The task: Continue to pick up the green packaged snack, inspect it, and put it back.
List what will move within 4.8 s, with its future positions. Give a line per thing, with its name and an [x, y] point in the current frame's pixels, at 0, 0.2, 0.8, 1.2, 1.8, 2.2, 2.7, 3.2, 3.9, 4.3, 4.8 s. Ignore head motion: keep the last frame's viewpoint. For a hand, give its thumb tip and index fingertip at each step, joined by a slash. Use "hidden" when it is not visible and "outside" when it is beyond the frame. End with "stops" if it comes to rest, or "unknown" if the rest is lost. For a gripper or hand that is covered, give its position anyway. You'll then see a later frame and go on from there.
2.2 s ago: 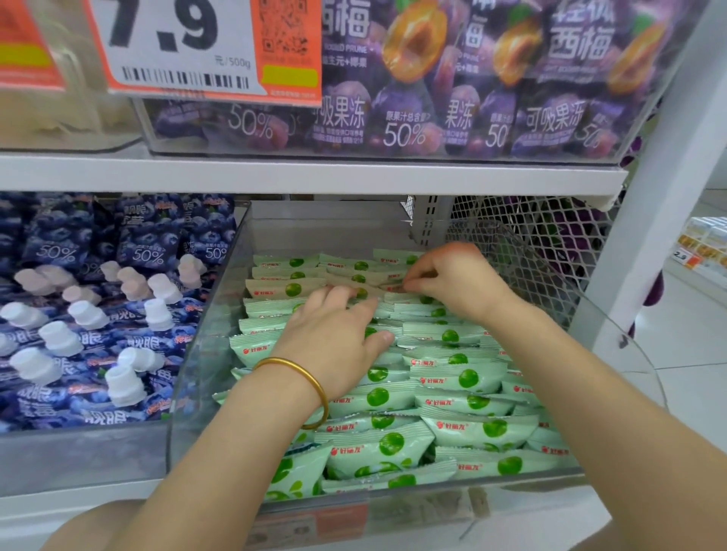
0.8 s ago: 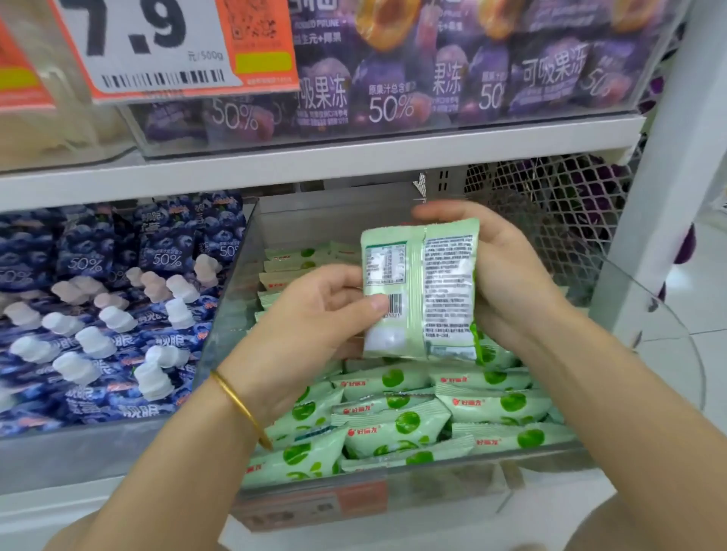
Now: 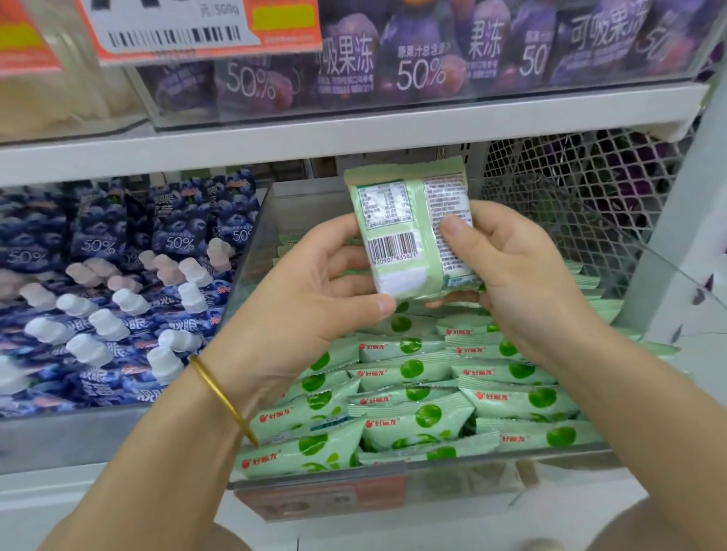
green candy packet: [413, 231] [412, 231] [435, 229] [389, 228] [433, 254] [491, 186] [466, 221] [448, 250] [451, 263] [451, 263] hidden
green candy packet: [425, 245] [425, 245] [425, 245] [425, 245] [425, 245] [425, 245] [425, 245] [425, 245] [441, 252] [430, 223] [441, 285]
left hand: [393, 310]/[397, 217] [396, 311]/[394, 214] [386, 266]/[365, 208] [403, 269]/[406, 224] [426, 315]/[412, 232] [405, 253]/[384, 198] [418, 283]/[408, 246] [416, 279]/[402, 247] [411, 277]/[397, 246] [374, 232]/[376, 202] [413, 265]/[430, 268]
right hand: [439, 217]/[419, 210] [443, 220]/[419, 213] [445, 223]/[440, 215] [447, 219]/[424, 209] [448, 237]/[459, 206] [486, 198]/[494, 170] [466, 222]/[457, 204] [439, 231]/[435, 226] [443, 225]/[437, 228] [470, 204]/[459, 197] [462, 215]/[448, 196]

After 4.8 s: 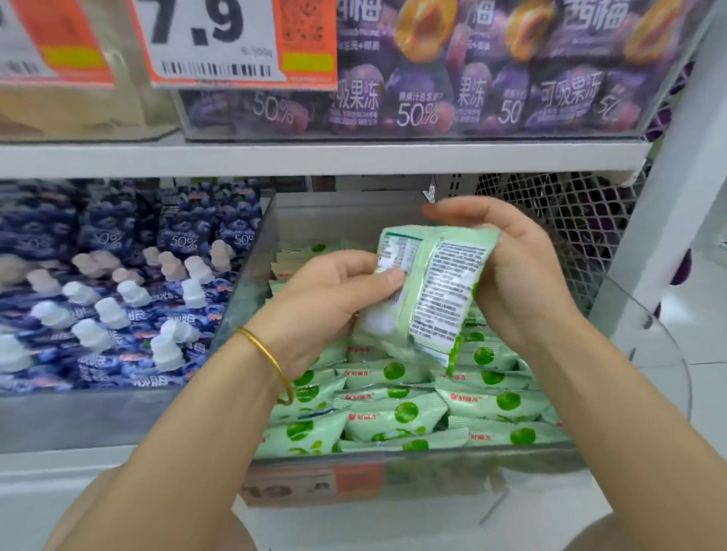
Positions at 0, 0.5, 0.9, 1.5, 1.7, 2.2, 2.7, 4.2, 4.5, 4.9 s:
green candy packet: [426, 295] [425, 261] [431, 260] [432, 262] [431, 262] [437, 254] [436, 268] [423, 257] stops
left hand: [402, 276]/[417, 280] [408, 290]/[411, 242] [406, 318]/[421, 228] [405, 317]/[421, 228] [405, 318]/[421, 229] [430, 276]/[413, 226] [423, 293]/[425, 276] [396, 294]/[393, 267] [395, 295]/[392, 269] [395, 268]/[370, 216]
right hand: [448, 235]/[436, 217] [448, 245]/[438, 230] [455, 235]/[449, 226] [461, 238]/[450, 228] [457, 237]/[447, 227] [453, 239]/[446, 234] [449, 269]/[442, 235] [426, 228]/[417, 225] [425, 230]/[421, 238] [422, 215]/[419, 215]

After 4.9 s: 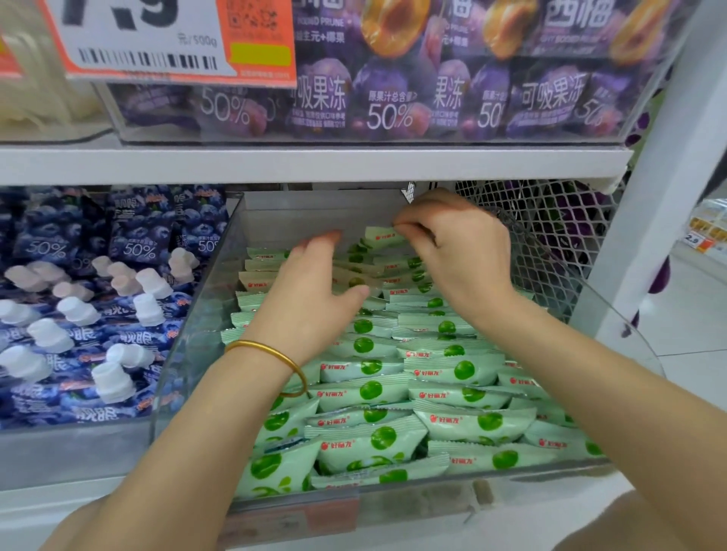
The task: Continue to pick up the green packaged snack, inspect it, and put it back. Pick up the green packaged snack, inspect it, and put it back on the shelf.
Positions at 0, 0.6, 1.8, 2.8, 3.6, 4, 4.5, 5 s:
green candy packet: [384, 240] [339, 283] [355, 277] [357, 250] [368, 275] [373, 276] [389, 286] [419, 235]
left hand: [370, 278]/[343, 222] [330, 280]/[334, 250] [335, 338]/[321, 223] [342, 274]/[355, 256] [353, 312]/[365, 276] [348, 284]/[354, 268] [350, 262]/[362, 285] [394, 286]/[390, 265]
right hand: [398, 221]/[396, 221] [383, 267]/[373, 226] [387, 328]/[376, 221] [392, 271]/[405, 206] [392, 266]/[390, 254] [401, 270]/[399, 259] [415, 315]/[400, 264] [439, 224]/[440, 220]

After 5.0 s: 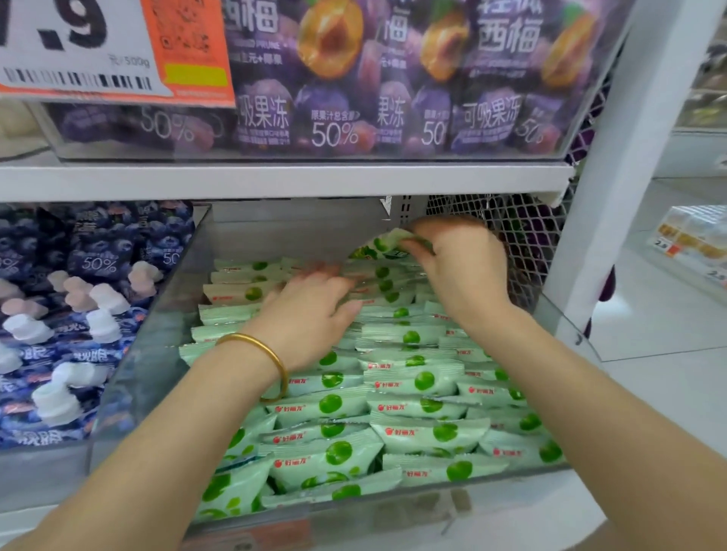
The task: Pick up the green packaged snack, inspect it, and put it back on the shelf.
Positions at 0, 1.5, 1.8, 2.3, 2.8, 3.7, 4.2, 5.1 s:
green candy packet: [384, 247] [367, 263] [373, 259] stops
green candy packet: [524, 450] [524, 450] [524, 450] [524, 450] [523, 447] [422, 320] [407, 315] [426, 301]
left hand: [359, 297]/[357, 276] [357, 307]/[352, 278] [364, 303]/[354, 274] [472, 387]/[460, 332] [455, 389]/[459, 329] [411, 333]/[416, 312] [379, 321]/[388, 302] [424, 335]/[414, 279]
right hand: [403, 235]/[404, 231] [350, 271]/[352, 268] [419, 292]/[400, 269] [487, 433]/[491, 423] [508, 416]/[524, 422] [467, 263]/[473, 226] [437, 299]/[429, 292] [438, 292]/[435, 271]

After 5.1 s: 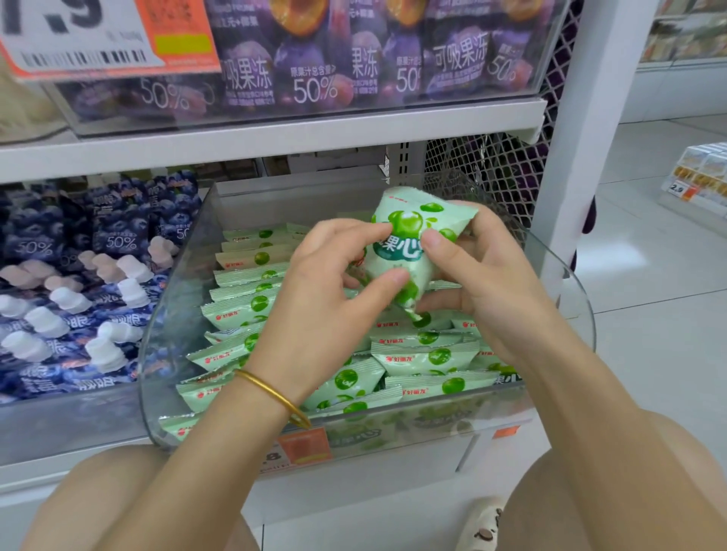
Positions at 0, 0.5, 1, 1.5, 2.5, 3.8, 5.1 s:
green candy packet: [415, 243] [383, 229] [400, 234] [400, 236] [460, 268] [528, 384] [527, 381]
left hand: [411, 269]/[402, 223] [370, 267]/[376, 216] [395, 306]/[389, 208] [399, 307]/[391, 211] [389, 260]/[403, 264] [467, 369]/[466, 344] [384, 265]/[377, 245]
right hand: [424, 232]/[421, 215] [419, 232]/[437, 170] [425, 235]/[448, 170] [424, 232]/[448, 170] [478, 258]/[484, 224] [505, 350]/[485, 341] [418, 217]/[421, 196]

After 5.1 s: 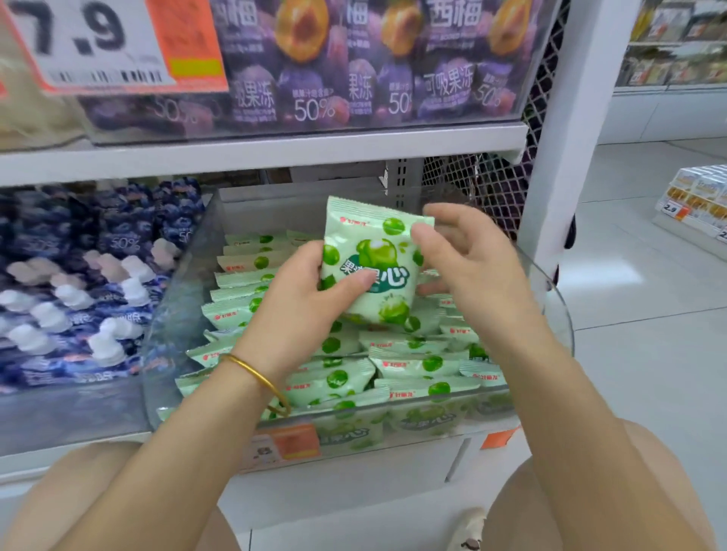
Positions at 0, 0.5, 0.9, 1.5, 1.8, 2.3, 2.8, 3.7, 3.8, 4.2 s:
green candy packet: [376, 261] [367, 253] [357, 246] [374, 250] [377, 250] [380, 247] [372, 235] [419, 268] [434, 264] [528, 280]
left hand: [374, 272]/[368, 254] [338, 266]/[323, 240] [373, 295]/[354, 248] [371, 309]/[370, 247] [368, 314]/[373, 240] [362, 306]/[365, 236] [392, 285]/[363, 230] [394, 293]/[403, 256] [408, 290]/[400, 248] [438, 328]/[435, 326]
right hand: [407, 229]/[411, 209] [387, 241]/[382, 235] [379, 237]/[367, 243] [399, 232]/[390, 240] [404, 233]/[391, 240] [404, 234]/[393, 243] [384, 242]/[378, 225] [430, 278]/[432, 233] [432, 269]/[448, 234] [523, 275]/[539, 246]

